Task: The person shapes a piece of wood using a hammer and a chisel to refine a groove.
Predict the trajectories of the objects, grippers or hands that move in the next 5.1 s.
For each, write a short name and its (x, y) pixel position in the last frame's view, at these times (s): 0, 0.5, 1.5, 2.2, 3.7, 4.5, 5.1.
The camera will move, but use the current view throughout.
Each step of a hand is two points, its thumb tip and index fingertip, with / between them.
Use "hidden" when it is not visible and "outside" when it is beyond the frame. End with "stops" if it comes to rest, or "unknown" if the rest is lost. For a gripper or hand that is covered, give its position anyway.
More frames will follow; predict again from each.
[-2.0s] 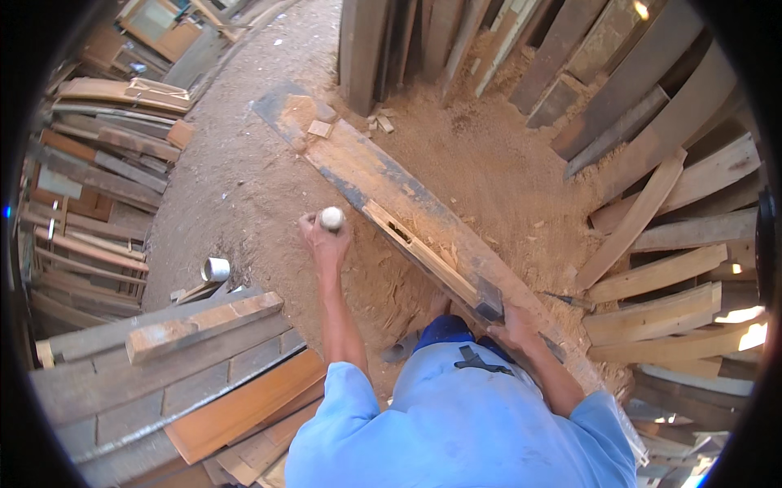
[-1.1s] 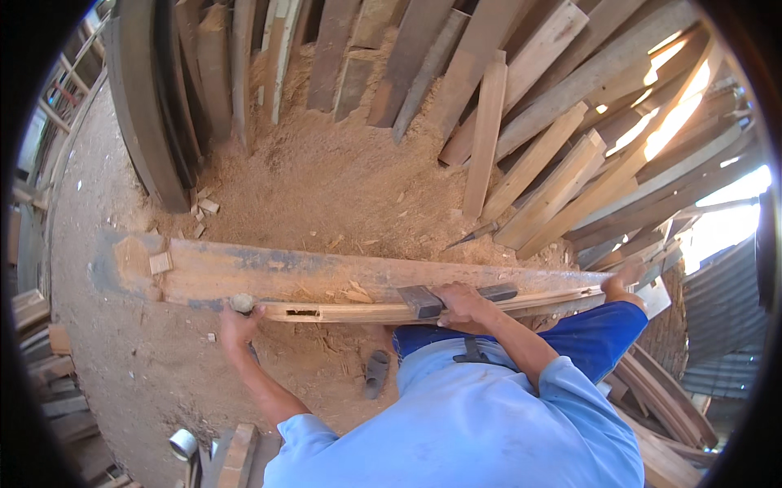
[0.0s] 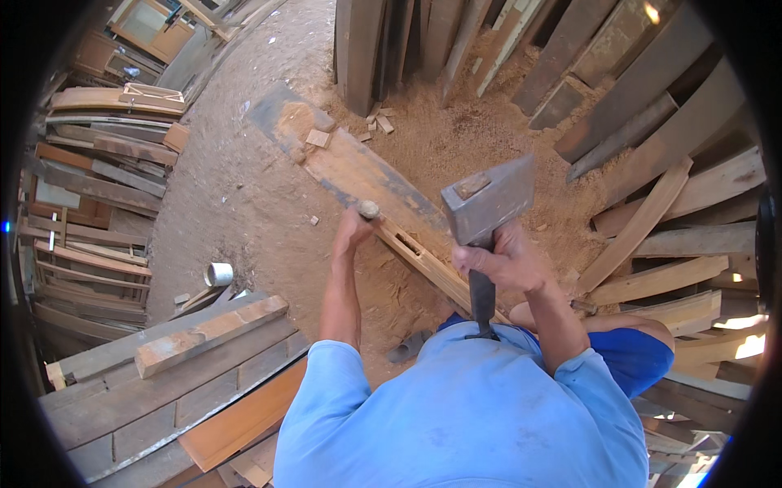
chisel with pale round-topped handle: (368, 211) (363, 224) (359, 180) (391, 187) (388, 182) (397, 207) (390, 232)
hatchet-style hammer with dark handle: (485, 223) (479, 227) (550, 157) (557, 133) (568, 140) (441, 169) (430, 208)
left hand: (381, 219)/(374, 211) (378, 227)/(374, 214) (386, 171)/(377, 179) (413, 182)/(404, 184) (408, 173)/(398, 179) (415, 198)/(407, 197) (409, 217)/(400, 210)
right hand: (458, 246)/(457, 235) (458, 246)/(462, 249) (517, 215)/(522, 203) (507, 185)/(512, 172) (529, 190)/(534, 181) (458, 201)/(462, 184) (458, 226)/(457, 209)

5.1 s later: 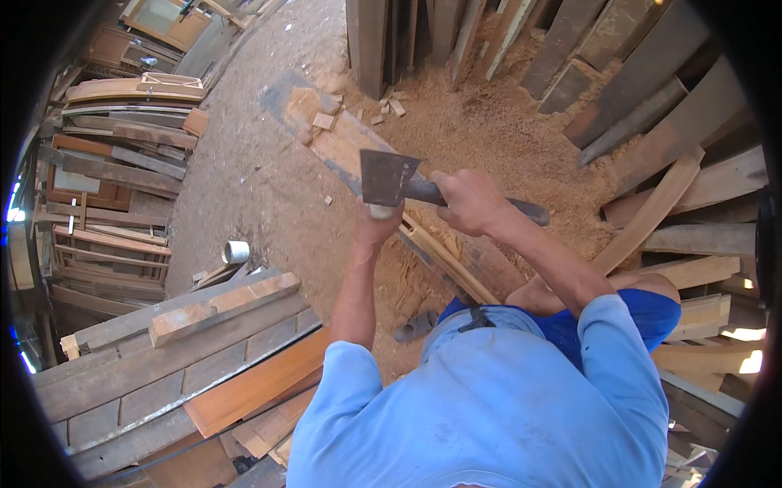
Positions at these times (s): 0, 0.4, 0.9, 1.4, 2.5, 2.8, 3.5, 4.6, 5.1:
chisel with pale round-topped handle: (381, 211) (372, 207) (383, 226) (369, 168) (381, 193) (384, 218) (368, 208) (359, 202) (380, 175)
hatchet-style hammer with dark handle: (413, 188) (463, 126) (400, 201) (474, 124) (425, 127) (417, 115) (444, 80) (421, 158) (524, 100)
left hand: (400, 198)/(392, 190) (391, 197)/(383, 194) (402, 214)/(395, 202) (393, 159)/(384, 163) (404, 181)/(392, 187) (405, 203)/(392, 209) (389, 191)/(378, 193) (375, 187)/(367, 187) (401, 161)/(391, 165)
right hand: (440, 206)/(441, 189) (401, 190)/(403, 160) (419, 222)/(414, 200) (460, 186)/(459, 163) (430, 165)/(436, 151) (430, 182)/(432, 162) (414, 176)/(417, 151) (433, 220)/(432, 197) (491, 165)/(496, 151)

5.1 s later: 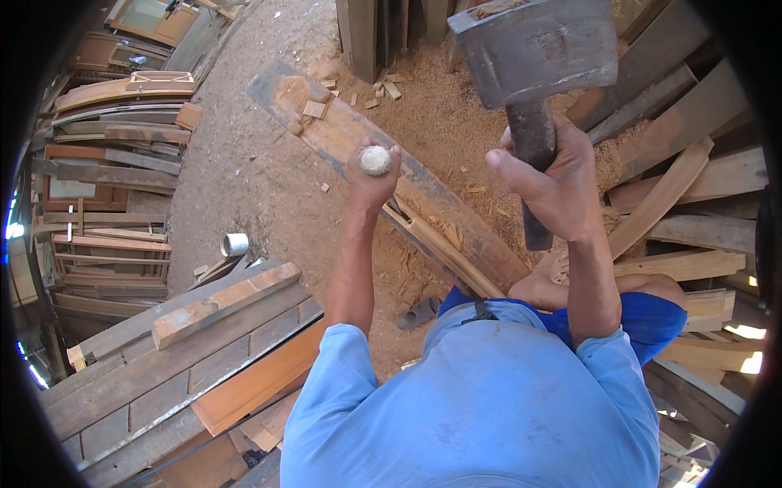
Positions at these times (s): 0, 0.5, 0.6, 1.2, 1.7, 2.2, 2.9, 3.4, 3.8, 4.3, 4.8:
chisel with pale round-topped handle: (375, 162) (394, 163) (400, 176) (386, 161) (375, 164) (405, 167) (367, 181) (378, 198) (365, 171) (404, 180) (388, 211)
hatchet-style hammer with dark handle: (532, 83) (443, 111) (423, 153) (478, 80) (471, 68) (430, 124) (444, 82) (408, 154) (462, 104) (429, 138) (423, 135)
left hand: (396, 147)/(386, 152) (413, 156)/(402, 155) (419, 160)/(407, 155) (404, 154)/(394, 156) (399, 156)/(390, 159) (424, 163)/(413, 158) (389, 168)/(380, 175) (398, 183)/(391, 187) (389, 157)/(378, 165) (419, 172)/(411, 161) (409, 192)/(398, 198)
right hand: (495, 157)/(500, 140) (451, 166)/(458, 152) (451, 185)/(458, 167) (464, 152)/(467, 128) (459, 146)/(463, 126) (460, 175)/(466, 157) (440, 158)/(444, 137) (435, 205)/(434, 182) (457, 178)/(456, 148) (469, 181)/(462, 157) (449, 187)/(449, 170)

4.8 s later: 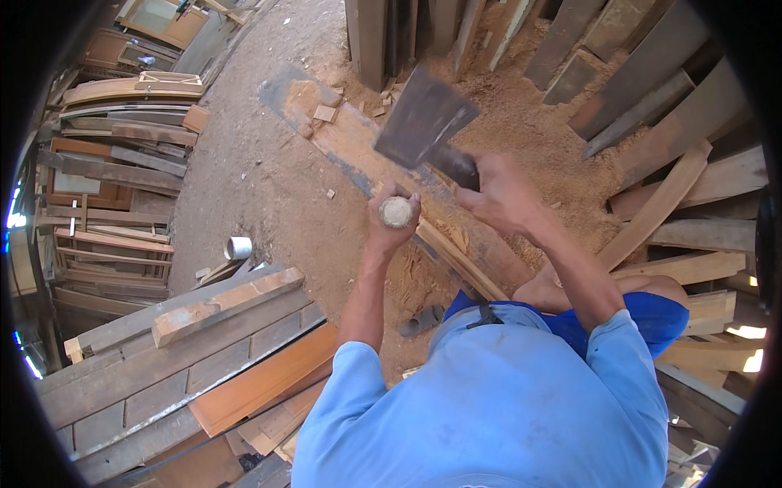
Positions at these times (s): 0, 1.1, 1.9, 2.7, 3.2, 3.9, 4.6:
chisel with pale round-topped handle: (396, 212) (360, 179) (390, 178) (399, 208) (406, 222) (390, 195) (372, 166)
hatchet-style hammer with dark handle: (433, 137) (430, 166) (515, 76) (420, 150) (424, 188) (411, 179) (528, 106)
left hand: (417, 195)/(407, 200) (391, 171)/(385, 165) (412, 168)/(404, 171) (417, 195)/(409, 195) (422, 204)/(415, 195) (404, 191)/(395, 177) (396, 155)/(389, 157)
right hand: (457, 187)/(457, 171) (456, 217)/(452, 197) (473, 156)/(471, 131) (454, 195)/(461, 186) (466, 216)/(459, 195) (452, 224)/(448, 203) (487, 173)/(494, 161)

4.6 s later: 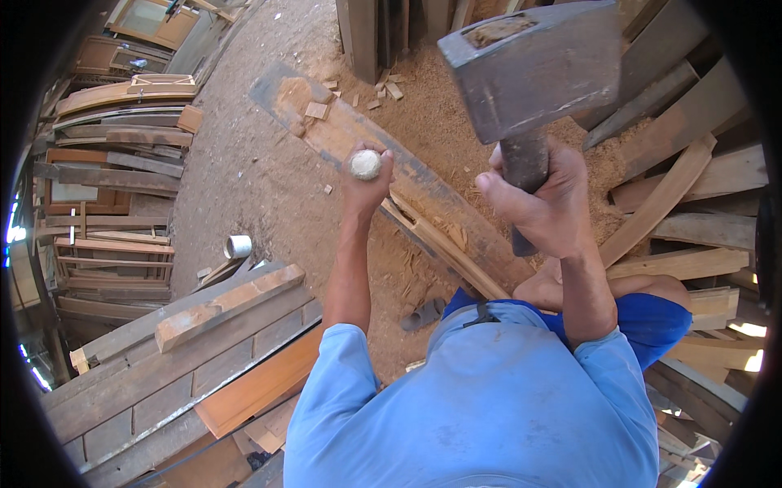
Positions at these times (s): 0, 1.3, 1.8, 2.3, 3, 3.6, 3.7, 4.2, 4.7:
chisel with pale round-topped handle: (365, 165) (387, 156) (389, 158) (388, 163) (385, 208) (352, 176) (356, 178) (380, 205) (349, 170)
hatchet-style hammer with dark handle: (528, 104) (483, 75) (493, 70) (444, 95) (434, 147) (428, 110) (440, 98) (406, 131) (422, 156)
left hand: (390, 153)/(383, 155) (404, 149)/(396, 151) (411, 155)/(399, 147) (408, 159)/(401, 155) (405, 197)/(400, 187) (373, 157)/(368, 157) (378, 165)/(374, 166) (400, 189)/(391, 181) (370, 170)/(362, 161)
right hand: (484, 178)/(492, 164) (475, 144)/(475, 116) (476, 144)/(479, 119) (465, 156)/(470, 140) (425, 203)/(421, 176) (436, 188)/(437, 161) (436, 189)/(440, 158) (432, 193)/(434, 174) (436, 214)/(433, 186)

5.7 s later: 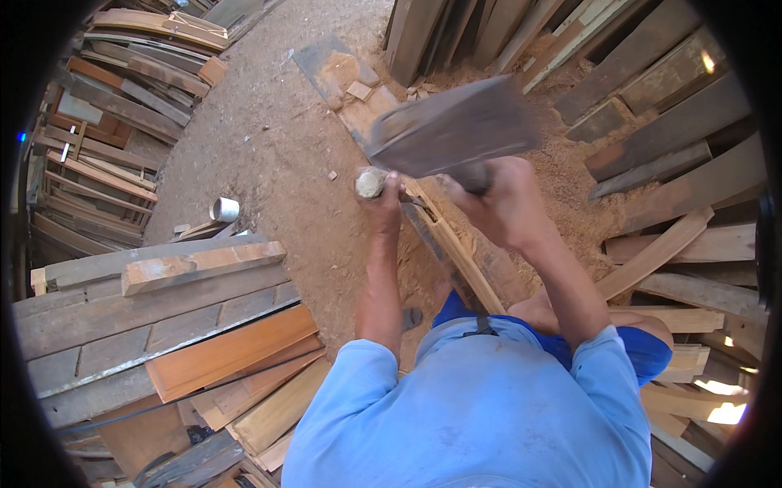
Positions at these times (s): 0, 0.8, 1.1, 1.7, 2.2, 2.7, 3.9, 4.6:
chisel with pale round-topped handle: (371, 184) (383, 168) (388, 178) (383, 198) (417, 190) (450, 213) (416, 183) (402, 193)
hatchet-style hammer with dark handle: (458, 138) (424, 134) (476, 98) (399, 173) (424, 161) (447, 151) (471, 83) (515, 85)
left hand: (395, 172)/(385, 174) (416, 161)/(410, 159) (406, 166)/(400, 171) (403, 177)/(398, 175) (431, 177)/(423, 169) (461, 198)/(450, 195) (439, 175)/(430, 177) (425, 183)/(416, 192)
right hand: (461, 187)/(465, 166) (463, 187)/(464, 169) (473, 170)/(472, 145) (444, 180)/(445, 162) (470, 175)/(466, 158) (485, 196)/(482, 173) (480, 153)/(477, 134) (506, 153)/(507, 121)

